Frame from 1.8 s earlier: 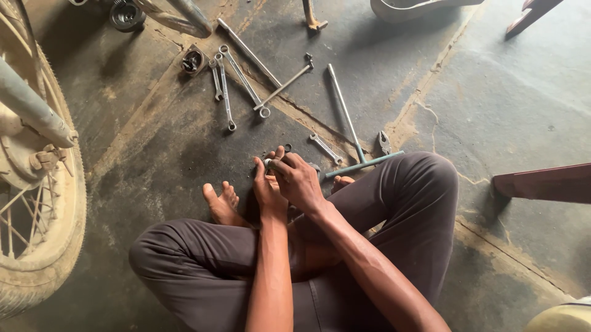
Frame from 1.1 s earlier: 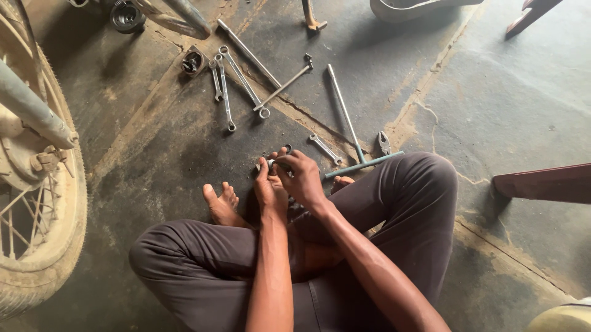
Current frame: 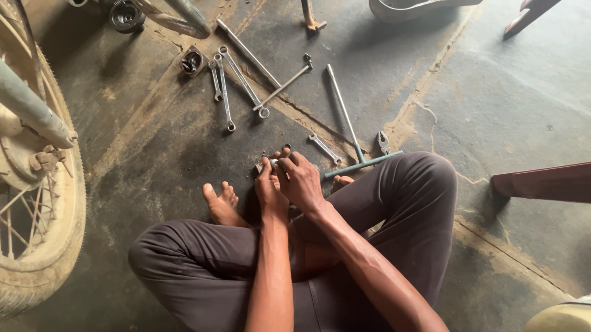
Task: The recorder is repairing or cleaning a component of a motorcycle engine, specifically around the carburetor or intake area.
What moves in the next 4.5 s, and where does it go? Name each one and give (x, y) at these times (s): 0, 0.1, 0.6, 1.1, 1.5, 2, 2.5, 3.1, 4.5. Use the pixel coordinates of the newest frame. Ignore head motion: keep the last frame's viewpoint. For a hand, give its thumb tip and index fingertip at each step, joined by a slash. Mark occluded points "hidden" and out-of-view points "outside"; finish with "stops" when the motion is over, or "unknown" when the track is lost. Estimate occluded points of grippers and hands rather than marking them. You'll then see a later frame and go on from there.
small silver metal cup: (273, 162) (273, 163) (275, 162) (273, 163) (284, 170) (266, 169) (253, 185) (234, 187) hidden
small green screwdriver: hidden hidden hidden (290, 158) (299, 150) (305, 150) (306, 154) (325, 139) (286, 178)
grey cloth rag: (295, 209) (295, 209) (295, 209) (295, 209) (295, 209) (295, 209) (295, 209) (295, 209) (240, 210)
left hand: (263, 160)/(276, 155) (263, 160)/(276, 154) (265, 159)/(279, 155) (265, 159)/(273, 152) (291, 161)/(287, 162) (261, 172)/(260, 169) (241, 185)/(246, 178) (224, 186)/(225, 175) (254, 175)/(257, 168)
right hand: (278, 167)/(280, 165) (278, 167)/(282, 166) (279, 165)/(282, 162) (293, 154)/(291, 158) (304, 146)/(302, 150) (309, 155)/(312, 148) (312, 161)/(310, 153) (326, 141)/(322, 137) (286, 184)/(283, 173)

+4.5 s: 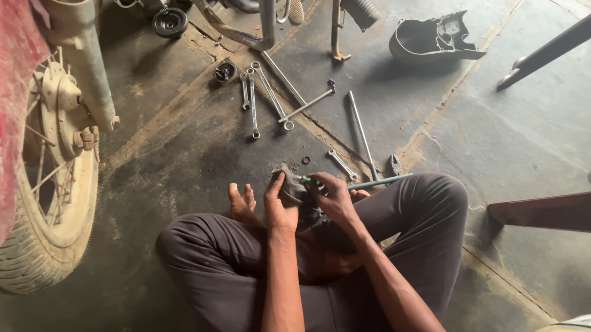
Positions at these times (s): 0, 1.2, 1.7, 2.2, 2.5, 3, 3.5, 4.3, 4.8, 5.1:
small silver metal cup: hidden hidden hidden (287, 193) (288, 184) hidden hidden hidden (310, 176) hidden
small green screwdriver: (308, 181) (314, 183) (335, 176) (347, 173) (355, 172) (339, 174) (342, 172) (341, 172) (347, 168) (349, 168)
grey cloth rag: (295, 191) (308, 181) (309, 184) (312, 181) (335, 177) (321, 179) stops
left hand: (280, 175)/(281, 170) (302, 181)/(306, 171) (291, 181)/(293, 167) (288, 183)/(287, 173) (290, 183)/(287, 170) (303, 186)/(301, 166) (304, 180)/(308, 170) (317, 183)/(312, 165) (324, 197)/(314, 164) (320, 182)/(318, 169)
right hand: (308, 187)/(306, 177) (317, 191)/(315, 176) (329, 180)/(325, 181) (339, 178)/(329, 178) (347, 170)/(338, 172) (332, 174)/(319, 174) (337, 172)/(324, 170) (334, 173)/(322, 169) (342, 168)/(330, 165) (345, 167)/(332, 165)

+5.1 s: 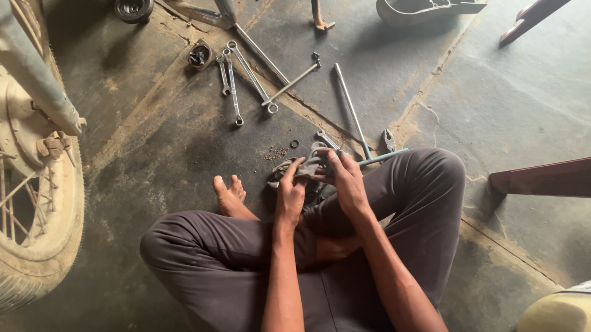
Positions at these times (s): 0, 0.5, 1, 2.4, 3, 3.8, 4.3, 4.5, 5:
small green screwdriver: (338, 154) (335, 170) hidden hidden (315, 172) hidden hidden hidden hidden
left hand: (308, 171)/(306, 157) (287, 170)/(292, 164) (293, 169)/(296, 162) (298, 170)/(294, 161) (288, 166)/(292, 163) (296, 168)/(298, 160) stops
right hand: (333, 153)/(319, 151) (323, 167)/(323, 162) (310, 180)/(310, 166) (311, 179)/(313, 165) (308, 177)/(307, 165) (313, 170)/(308, 163) (314, 176)/(313, 171) (311, 175)/(308, 165) (313, 175)/(309, 165)

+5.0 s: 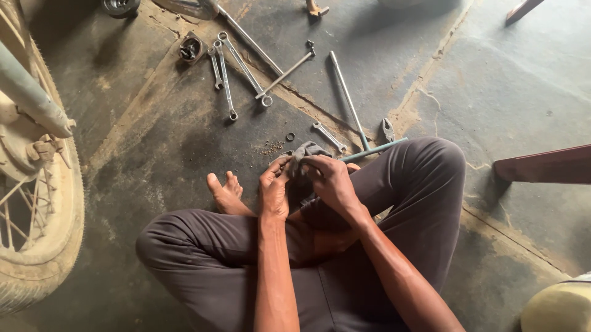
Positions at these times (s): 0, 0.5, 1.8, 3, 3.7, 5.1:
left hand: (292, 165)/(293, 157) (293, 175)/(294, 158) (289, 168)/(288, 155) (279, 159)/(282, 156) (281, 161)/(280, 150) (292, 163)/(290, 153)

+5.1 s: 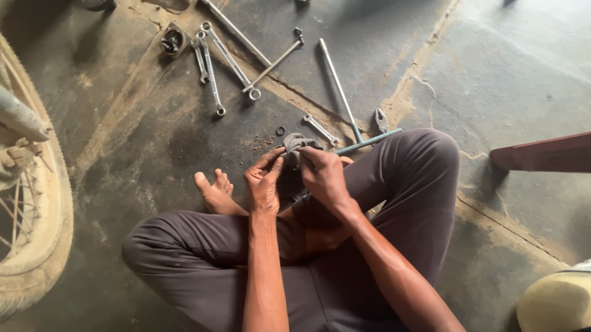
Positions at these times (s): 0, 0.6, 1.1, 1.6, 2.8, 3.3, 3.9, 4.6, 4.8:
grey cloth rag: (294, 159) (296, 160) (296, 162) (298, 162) (307, 162) (303, 164) (305, 163) (299, 165) (300, 165)
left hand: (283, 159)/(280, 148) (286, 160)/(284, 149) (286, 159)/(284, 149) (288, 159)/(289, 151) (294, 159)/(294, 150) (290, 157)/(290, 151) (295, 156)/(293, 151) (286, 155)/(288, 151) (287, 154)/(290, 151)
right hand: (302, 158)/(301, 157) (305, 158)/(301, 152) (304, 155)/(301, 149) (308, 159)/(305, 152) (318, 149)/(309, 153) (308, 158)/(304, 154) (311, 155)/(307, 156) (302, 162)/(297, 152) (302, 165)/(301, 157)

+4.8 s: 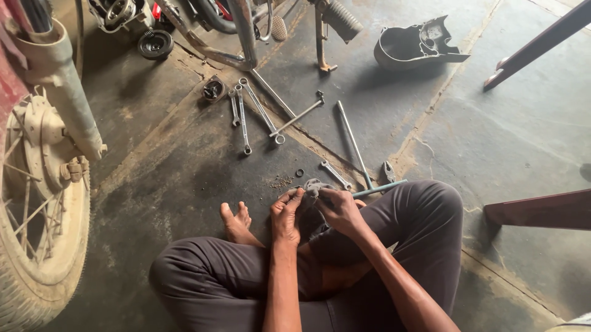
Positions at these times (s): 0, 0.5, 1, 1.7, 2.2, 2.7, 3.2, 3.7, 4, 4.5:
grey cloth rag: (311, 202) (316, 199) (325, 196) (321, 193) (320, 193) (316, 193) (313, 194) stops
left hand: (300, 191)/(303, 189) (308, 193)/(309, 190) (317, 193)/(315, 187) (288, 185)/(289, 179) (286, 183)/(294, 180) (295, 184)/(297, 182) (301, 184)/(303, 196) (304, 187)/(304, 185) (305, 189)/(306, 185) (299, 186)/(298, 182)
right hand: (314, 202)/(313, 195) (322, 203)/(321, 200) (329, 189)/(331, 198) (331, 188)/(332, 197) (331, 188)/(331, 198) (320, 191)/(316, 184) (314, 197)/(319, 193) (314, 196)/(318, 196) (317, 192)/(319, 202) (314, 191)/(307, 192)

